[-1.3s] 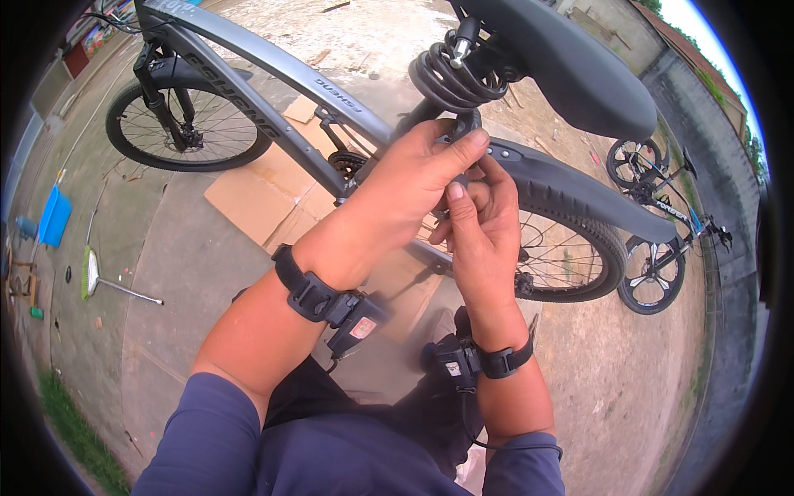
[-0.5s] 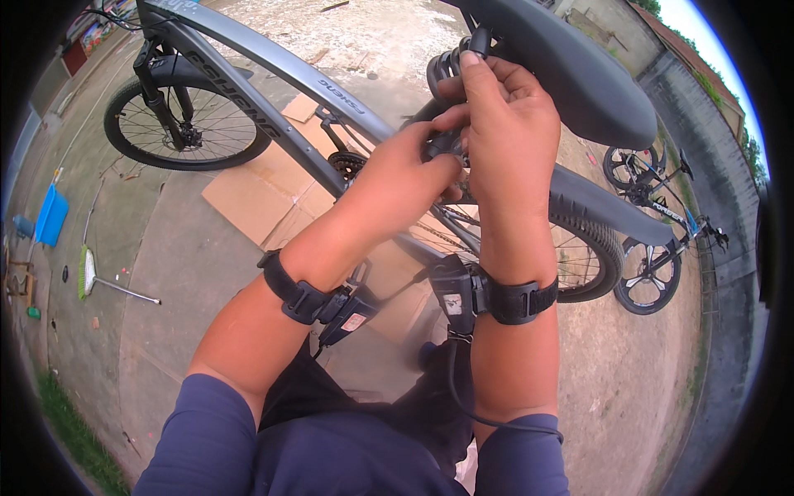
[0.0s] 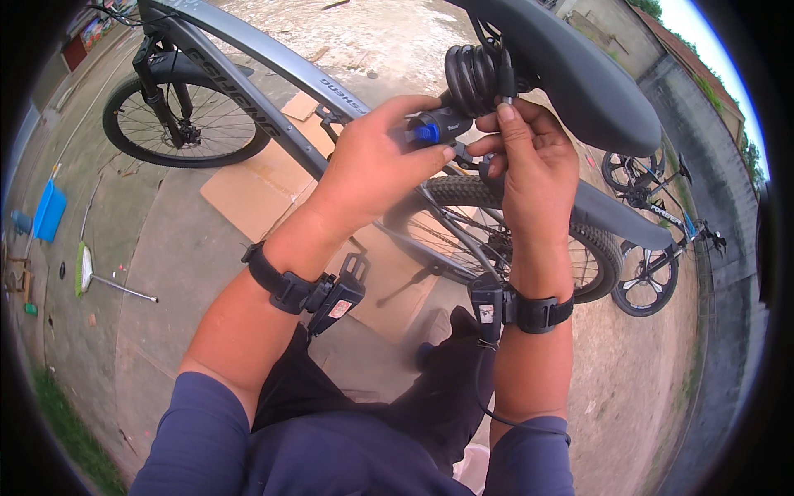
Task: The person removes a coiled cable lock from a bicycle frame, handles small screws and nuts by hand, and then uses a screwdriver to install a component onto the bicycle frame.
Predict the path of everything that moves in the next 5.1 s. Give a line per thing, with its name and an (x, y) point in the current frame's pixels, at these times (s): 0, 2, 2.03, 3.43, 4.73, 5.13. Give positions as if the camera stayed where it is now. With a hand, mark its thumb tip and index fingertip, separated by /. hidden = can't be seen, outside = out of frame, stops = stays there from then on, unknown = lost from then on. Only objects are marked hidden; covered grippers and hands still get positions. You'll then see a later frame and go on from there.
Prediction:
black coiled cable lock: (469, 89) (488, 94) (488, 94) (507, 106) (525, 97) (526, 105)
small keys with black heads: (399, 136) (440, 142) (443, 144) hidden (527, 176) (518, 171)
left hand: (450, 153)/(437, 108) (471, 162)/(479, 116) (471, 163)/(480, 117) (522, 84)/(495, 89) (512, 71)/(503, 88) (527, 73)/(518, 92)
right hand: (503, 107)/(494, 106) (498, 112)/(479, 110) (497, 112)/(478, 111) (482, 168)/(501, 135) (573, 107)/(548, 94) (563, 107)/(534, 96)

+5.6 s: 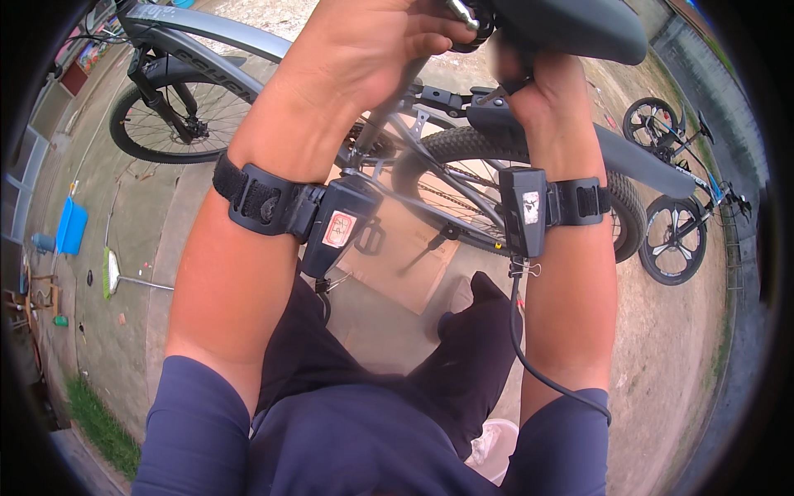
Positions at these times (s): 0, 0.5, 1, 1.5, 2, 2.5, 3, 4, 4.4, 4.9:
black coiled cable lock: (481, 25) (459, 21) (462, 18) (474, 26) (486, 32) (478, 34) (475, 28) (459, 19) (452, 22) (451, 22)
small keys with black heads: hidden hidden hidden hidden (544, 128) (513, 135) (513, 131) (529, 106) (516, 108) (479, 130)
left hand: outside outside/(419, 18) (436, 26)/(437, 39) (463, 26)/(475, 40) (466, 43)/(471, 39) (481, 44)/(482, 39) (497, 48)/(484, 45) (438, 35)/(427, 40) (447, 73)/(440, 79) (530, 95)/(513, 109)
right hand: (537, 12)/(518, 15) (513, 19)/(487, 21) (516, 25)/(486, 18) outside (554, 65)/(524, 69) (536, 78)/(503, 75) (532, 75)/(498, 75) (535, 42)/(506, 43) (538, 52)/(509, 46) (520, 49)/(497, 48)

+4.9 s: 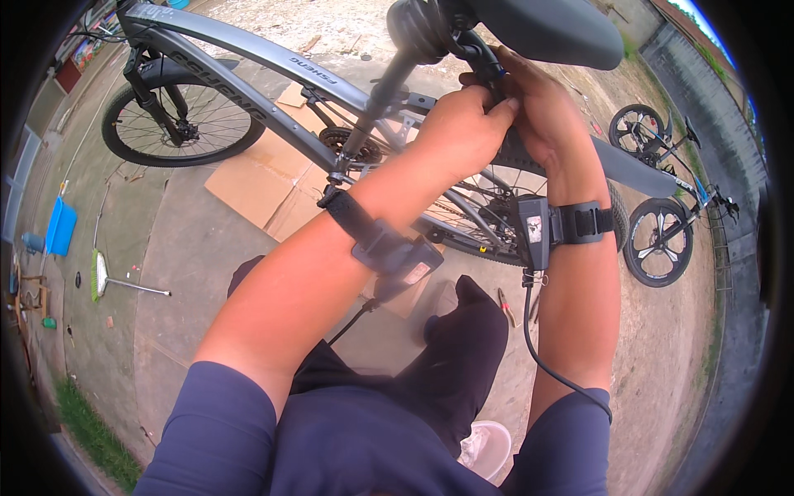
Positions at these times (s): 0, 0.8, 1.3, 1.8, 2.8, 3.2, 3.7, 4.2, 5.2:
black coiled cable lock: (437, 31) (440, 31) (453, 32) (466, 24) (444, 21) (448, 22) (469, 25) (474, 29) (468, 28)
small keys with black heads: (461, 135) (400, 174) (304, 230) (318, 244) (330, 238) (327, 239) (327, 239) (324, 239) (332, 240)
left hand: (510, 101)/(494, 115) (406, 189)/(399, 209) (309, 222)/(316, 237) (322, 240)/(328, 254) (333, 243)/(339, 258) (331, 246)/(336, 261) (332, 245)/(338, 258) (328, 244)/(334, 257) (336, 248)/(340, 261)
right hand: (502, 57)/(480, 56) (518, 53)/(490, 47) (508, 54)/(486, 45) (508, 34)/(501, 17) (445, 18)/outside (453, 26)/(477, 4) (486, 52)/(503, 32) (488, 56)/(512, 42) (496, 52)/(509, 46)

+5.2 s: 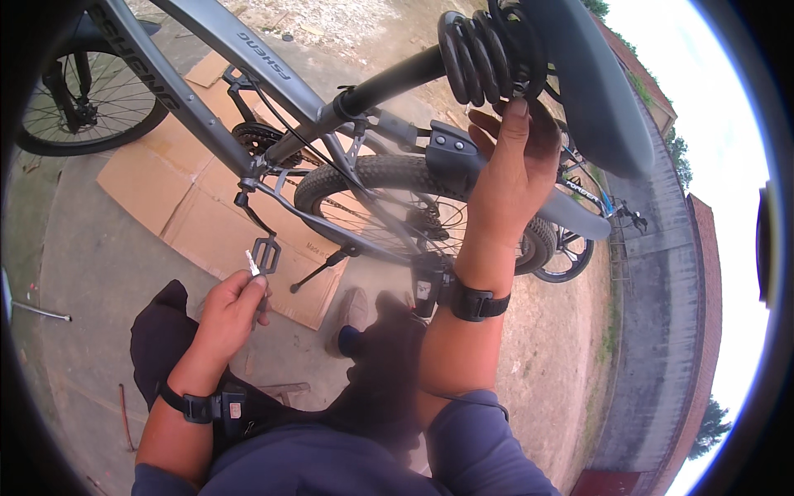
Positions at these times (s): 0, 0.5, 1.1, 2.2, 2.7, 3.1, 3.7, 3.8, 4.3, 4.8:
black coiled cable lock: (486, 58) (481, 51) (486, 51) (490, 47) (506, 40) (489, 47) (478, 53) (478, 52) (475, 40) (474, 42)
small keys with black heads: (256, 270) (257, 272) (256, 269) (259, 270) (257, 270) (250, 272) (257, 269) (256, 268) (387, 57) (416, 17)
left hand: (262, 280)/(267, 294) (263, 279)/(268, 294) (262, 277)/(269, 292) (265, 277)/(271, 292) (265, 280)/(270, 297) (257, 278)/(264, 292) (263, 277)/(268, 291) (263, 278)/(267, 292) (430, 71)/(414, 75) (461, 25)/(435, 33)
right hand: (517, 101)/(519, 90) (553, 98)/(499, 52) (548, 76)/(496, 26) (552, 74)/(513, 25) (559, 74)/(541, 54) (568, 65)/(553, 37) (569, 55)/(554, 32) (570, 57)/(553, 34) (580, 61)/(556, 35) (575, 75)/(551, 52)

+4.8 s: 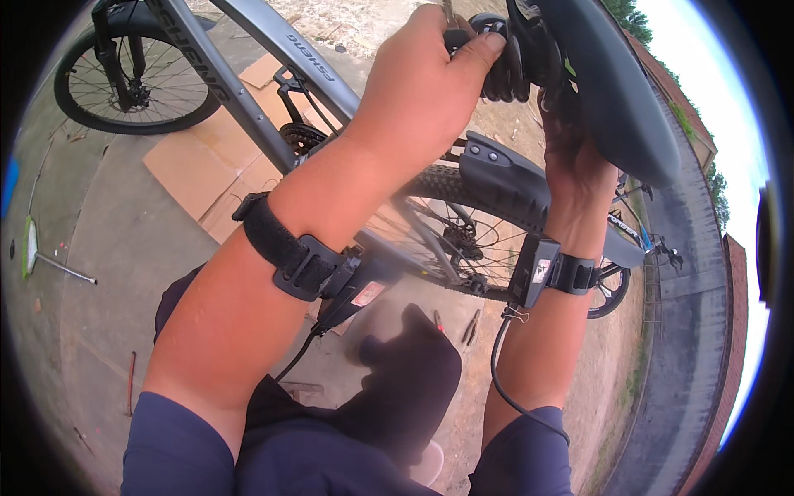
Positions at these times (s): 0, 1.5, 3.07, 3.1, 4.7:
black coiled cable lock: (514, 60) (517, 89) (521, 74) stops
small keys with black heads: (454, 30) hidden (343, 309) (339, 318) (311, 357)
left hand: (494, 37)/(472, 46) (450, 9)/(454, 35) (354, 330)/(353, 326) (354, 344)/(353, 338) (271, 346)/(280, 326)
right hand: (611, 94)/(588, 72) (605, 152)/(591, 102) (361, 297)/(346, 278) (349, 307)/(335, 289) (350, 373)/(347, 360)

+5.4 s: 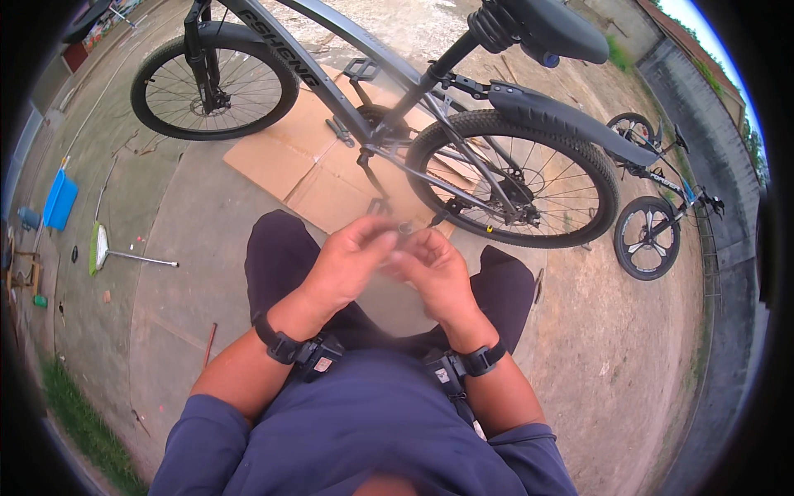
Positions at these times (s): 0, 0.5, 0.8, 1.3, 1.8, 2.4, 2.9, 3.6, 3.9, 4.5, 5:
small keys with black heads: (402, 233) (398, 231) (401, 247) (416, 250) (466, 198) (482, 200) stops
left hand: (392, 234)/(399, 227) (391, 236)/(397, 238) (398, 255)/(401, 257) (355, 229)/(356, 238) (279, 192)/(286, 199) (284, 193)/(286, 197) (280, 193)/(282, 198) (279, 194)/(282, 197) stops
right hand: (395, 254)/(401, 247) (406, 249)/(408, 238) (408, 251)/(407, 242) (423, 244)/(415, 242) (473, 185)/(469, 181) (483, 182)/(477, 178) stops

